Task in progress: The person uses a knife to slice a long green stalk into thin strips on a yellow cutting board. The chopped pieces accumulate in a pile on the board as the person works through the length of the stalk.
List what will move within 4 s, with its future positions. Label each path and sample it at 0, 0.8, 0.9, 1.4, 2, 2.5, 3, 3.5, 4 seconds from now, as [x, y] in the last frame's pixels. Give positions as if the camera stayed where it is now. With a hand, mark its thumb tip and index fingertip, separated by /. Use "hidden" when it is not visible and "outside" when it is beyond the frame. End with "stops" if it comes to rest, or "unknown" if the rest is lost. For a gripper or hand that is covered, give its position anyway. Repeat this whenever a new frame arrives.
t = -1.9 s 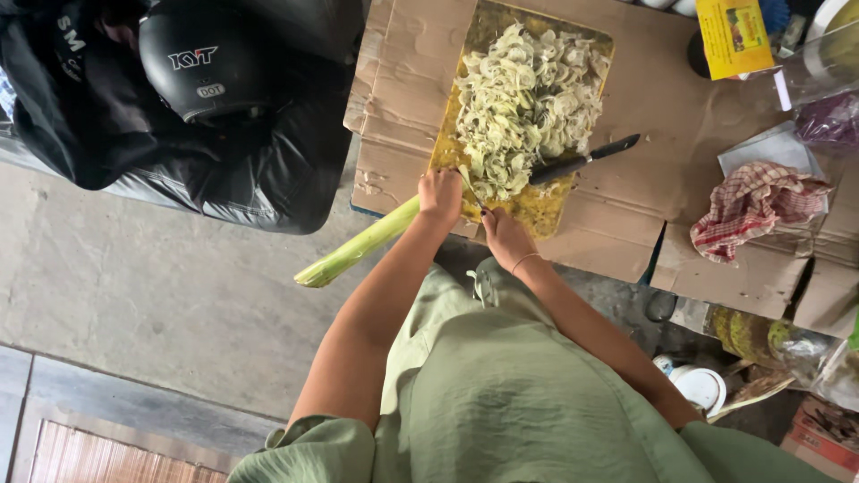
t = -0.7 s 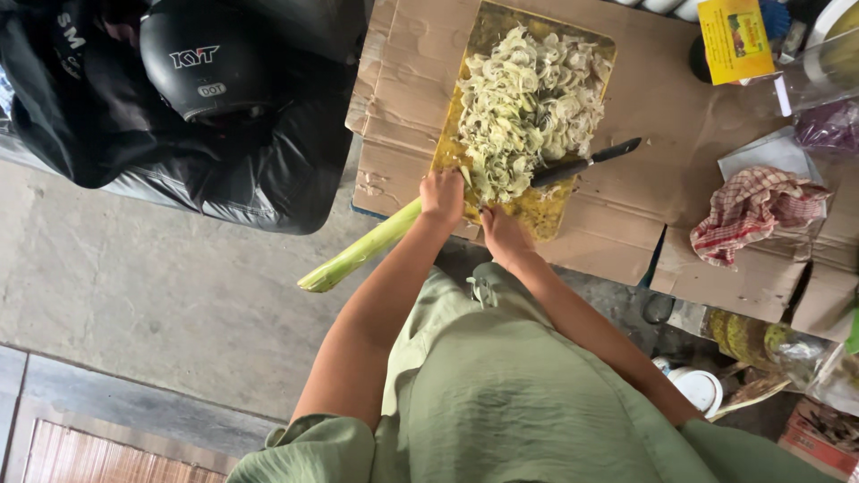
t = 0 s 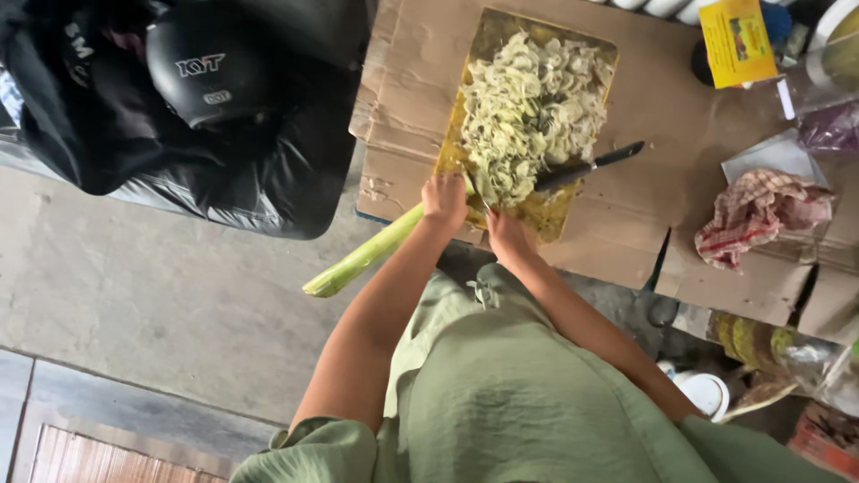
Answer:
right hand: [489, 212]/[497, 213] [480, 210]/[490, 214] [486, 219]/[493, 219] [498, 229]/[501, 227] [486, 218]/[492, 222] [478, 207]/[487, 209] [487, 205]/[493, 213] [491, 218]/[498, 227] [487, 210]/[492, 212]

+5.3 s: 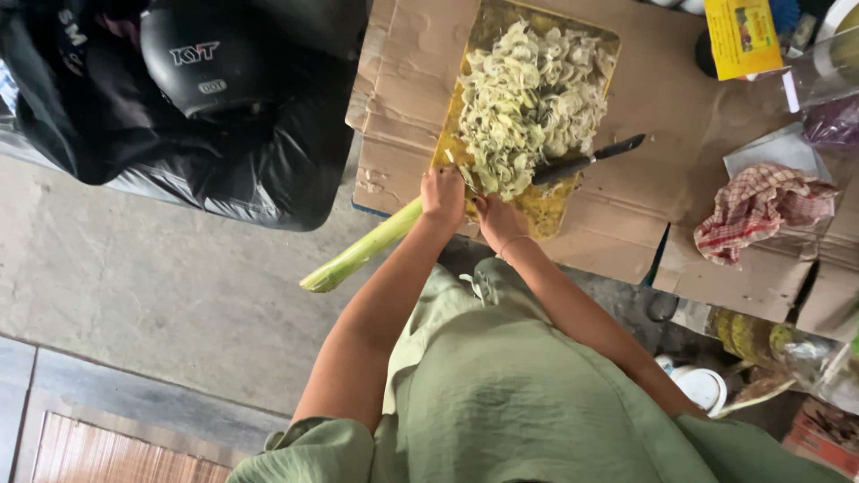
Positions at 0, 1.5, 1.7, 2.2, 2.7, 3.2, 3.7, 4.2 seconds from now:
red-handled knife: [474, 197] [485, 213] [476, 202] [483, 194] [488, 211] [477, 200] [491, 213] [497, 207]
right hand: [477, 198]/[486, 205] [487, 216]/[494, 228] [477, 203]/[482, 208] [485, 202]/[492, 203] [491, 216]/[497, 226] [479, 205]/[485, 208] [492, 215]/[498, 217] [501, 224]/[502, 214]

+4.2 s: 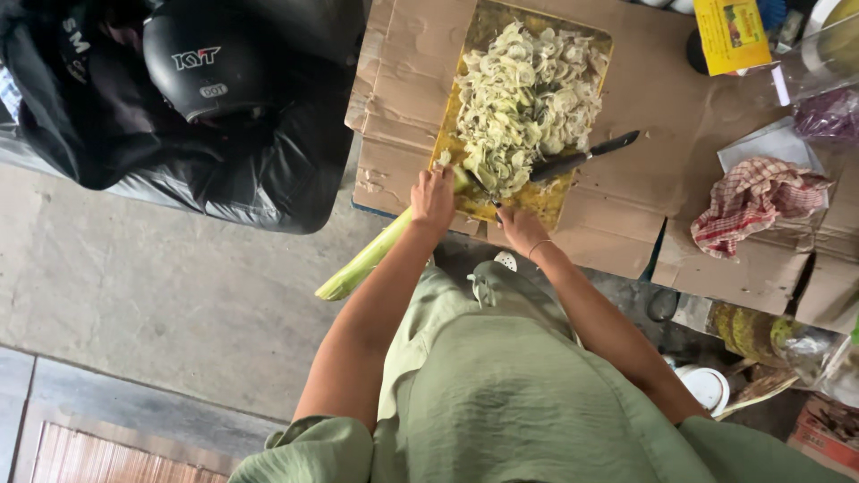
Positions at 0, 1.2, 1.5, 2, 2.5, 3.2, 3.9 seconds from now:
long green stalk: [389, 236] [365, 226] [373, 223] [386, 228] [387, 236] [382, 230] [380, 228]
left hand: [446, 191]/[447, 165] [421, 181]/[412, 146] [430, 177]/[431, 149] [463, 187]/[454, 150] [454, 186]/[457, 172] stops
right hand: [501, 223]/[501, 213] [499, 204]/[502, 198] [503, 229]/[506, 215] [508, 216]/[510, 201] [498, 215]/[498, 203] [494, 198]/[493, 190] [501, 203]/[496, 193]

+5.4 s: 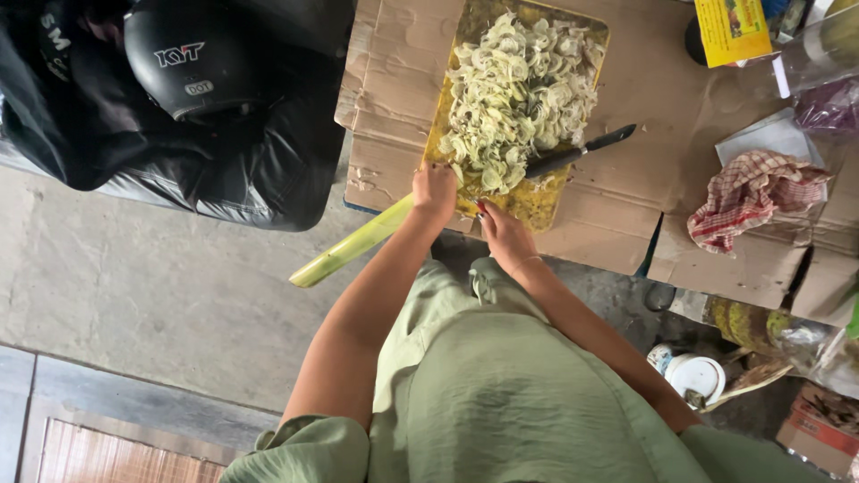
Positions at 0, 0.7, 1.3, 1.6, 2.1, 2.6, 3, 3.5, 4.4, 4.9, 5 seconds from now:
right hand: [484, 214]/[481, 200] [475, 199]/[474, 188] [487, 216]/[483, 204] [477, 204]/[474, 192] [478, 200]/[476, 190] [487, 217]/[484, 204] [478, 208]/[477, 200] [480, 206]/[480, 191] [474, 199]/[471, 188] [481, 201]/[482, 198] [487, 201]/[484, 205]

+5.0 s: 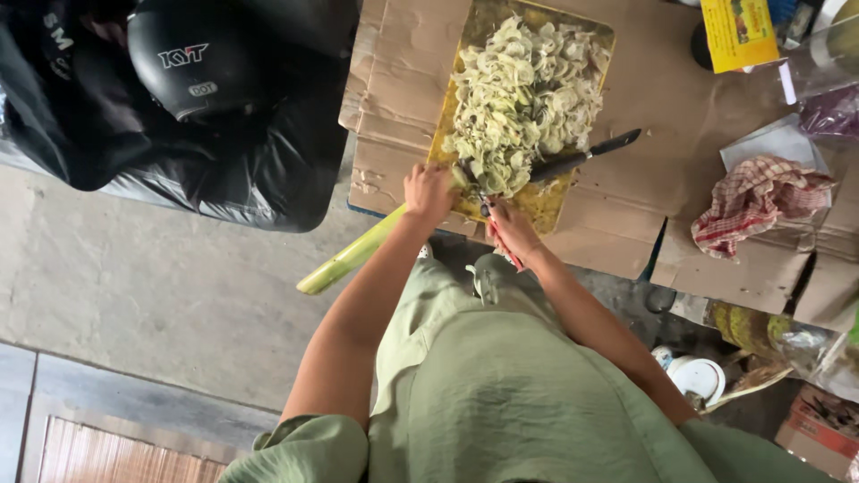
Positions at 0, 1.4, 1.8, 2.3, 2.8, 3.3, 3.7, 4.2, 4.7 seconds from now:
long green stalk: [376, 236] [381, 213] stops
right hand: [492, 209]/[488, 213] [506, 221]/[499, 210] [502, 226]/[500, 206] [489, 205]/[489, 189] [501, 221]/[499, 202] [490, 200]/[489, 186] [501, 217]/[497, 201] [489, 203]/[487, 185] [502, 221]/[497, 204]

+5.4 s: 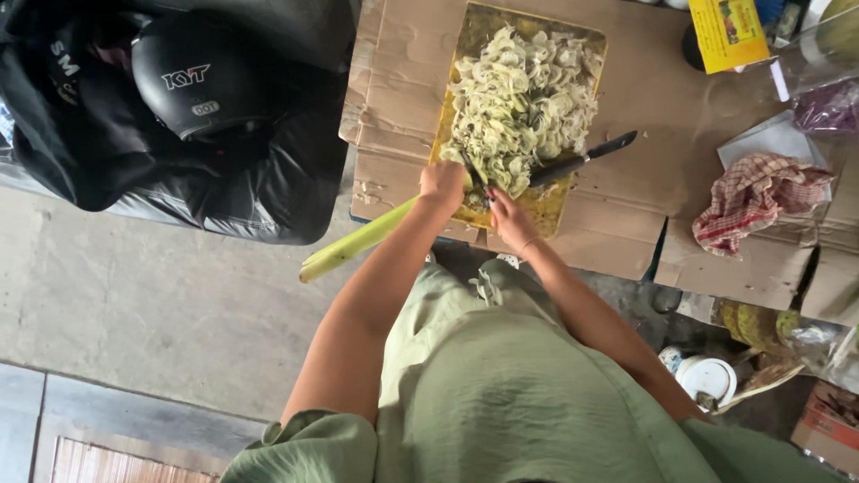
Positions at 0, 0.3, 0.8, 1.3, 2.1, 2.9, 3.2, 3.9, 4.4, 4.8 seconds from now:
red-handled knife: [489, 192] [492, 204] [490, 208] [489, 199] [483, 198] [489, 215] [483, 208] [490, 215] [486, 203] [490, 208]
right hand: [492, 200]/[485, 191] [502, 217]/[496, 201] [499, 222]/[496, 204] [495, 204]/[488, 196] [487, 208]/[486, 192] [495, 226]/[491, 206] [489, 217]/[487, 199] [497, 226]/[494, 211] [491, 216]/[491, 197] [496, 217]/[490, 205]

